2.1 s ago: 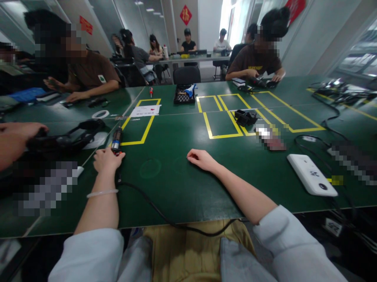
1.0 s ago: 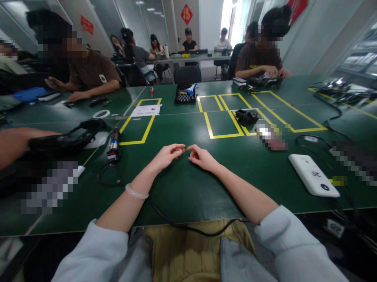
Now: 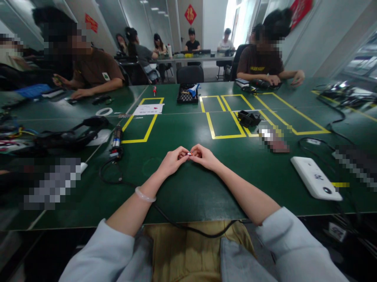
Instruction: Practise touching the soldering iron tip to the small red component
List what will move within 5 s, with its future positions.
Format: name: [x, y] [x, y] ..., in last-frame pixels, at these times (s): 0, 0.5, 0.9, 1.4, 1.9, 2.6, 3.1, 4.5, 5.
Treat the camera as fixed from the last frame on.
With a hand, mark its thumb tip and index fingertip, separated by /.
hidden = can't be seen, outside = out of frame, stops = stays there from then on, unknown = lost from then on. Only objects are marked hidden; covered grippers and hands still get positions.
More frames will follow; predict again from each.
black corded soldering iron with blue label: [117, 142] [113, 139] [113, 142] [145, 139] [178, 143] [179, 141] [174, 139] [118, 137] [118, 137]
left hand: [191, 157]/[190, 156] [136, 145]/[124, 138] [128, 153]/[116, 149] [154, 153]/[148, 144] [183, 159]/[180, 146] [185, 157]/[181, 145] [180, 152]/[174, 140] [146, 140]/[147, 139] [187, 156]/[190, 148]

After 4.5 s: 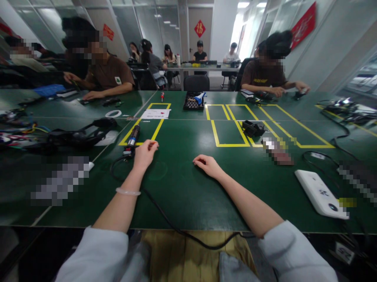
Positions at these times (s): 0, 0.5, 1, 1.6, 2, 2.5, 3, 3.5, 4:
black corded soldering iron with blue label: [132, 142] [132, 142] [132, 142] [132, 142] [132, 141] [139, 142] [175, 144] [194, 149] [194, 149]
left hand: [157, 145]/[157, 144] [195, 163]/[198, 155] [195, 164]/[196, 159] [187, 156]/[188, 155] [140, 149]/[128, 145] [147, 152]/[138, 148] [177, 158]/[172, 147] [191, 165]/[191, 152] [191, 165]/[191, 152]

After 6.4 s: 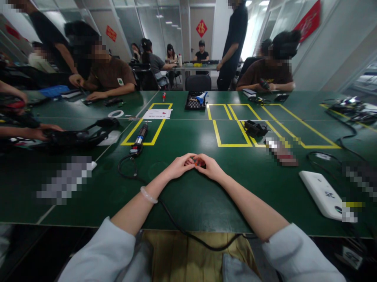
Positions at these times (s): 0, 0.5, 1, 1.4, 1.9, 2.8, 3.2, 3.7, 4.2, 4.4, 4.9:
black corded soldering iron with blue label: [140, 139] [140, 139] [140, 139] [140, 139] [140, 139] [139, 139] [153, 140] [198, 149] stops
left hand: [196, 165]/[198, 158] [192, 162]/[196, 157] [195, 164]/[196, 162] [194, 162]/[196, 162] [194, 165]/[195, 163] [144, 150]/[136, 146] [157, 151]/[150, 145] [194, 165]/[194, 152] [195, 166]/[195, 153] [196, 166]/[195, 152] [195, 162]/[195, 149]

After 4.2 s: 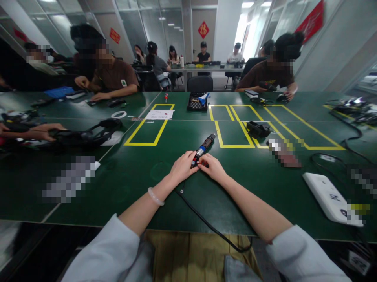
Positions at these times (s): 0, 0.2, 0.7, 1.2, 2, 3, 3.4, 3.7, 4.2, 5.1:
black corded soldering iron with blue label: [201, 150] [201, 150] [201, 149] [167, 140] [142, 141] stops
left hand: [198, 167]/[198, 153] [199, 167]/[198, 153] [198, 162]/[197, 150] [166, 152]/[163, 142] [143, 148]/[140, 148] [198, 165]/[200, 155] [198, 166]/[200, 160] [199, 165]/[200, 161] [197, 163]/[198, 161] [147, 151]/[139, 147]

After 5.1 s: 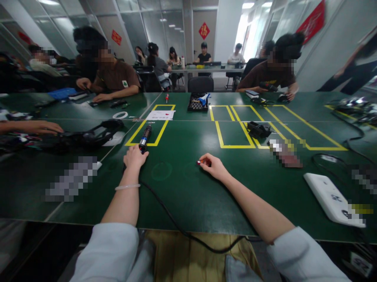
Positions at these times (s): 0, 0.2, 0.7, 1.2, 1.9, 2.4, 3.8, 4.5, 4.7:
black corded soldering iron with blue label: [143, 142] [144, 141] [144, 141] [157, 141] [199, 151] [200, 150] [138, 142] stops
left hand: [148, 152]/[140, 147] [148, 152]/[140, 147] [150, 152]/[143, 147] [162, 153]/[156, 147] [198, 167]/[197, 155] [199, 167]/[197, 154] [142, 150]/[135, 144] [182, 155]/[184, 153] [199, 166]/[201, 157]

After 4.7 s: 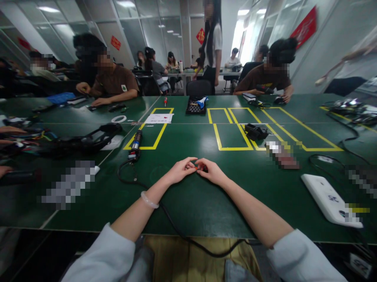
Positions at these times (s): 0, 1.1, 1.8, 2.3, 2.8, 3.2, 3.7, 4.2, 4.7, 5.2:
black corded soldering iron with blue label: [135, 145] [135, 145] [135, 144] [137, 145] [149, 145] [173, 147] [194, 153] [196, 154] [196, 153] [190, 151]
left hand: [196, 169]/[198, 160] [196, 168]/[196, 166] [141, 153]/[132, 148] [144, 155]/[136, 150] [155, 156]/[149, 149] [176, 161]/[172, 150] [192, 170]/[192, 156] [194, 171]/[195, 157] [196, 168]/[195, 155] [190, 163]/[187, 151]

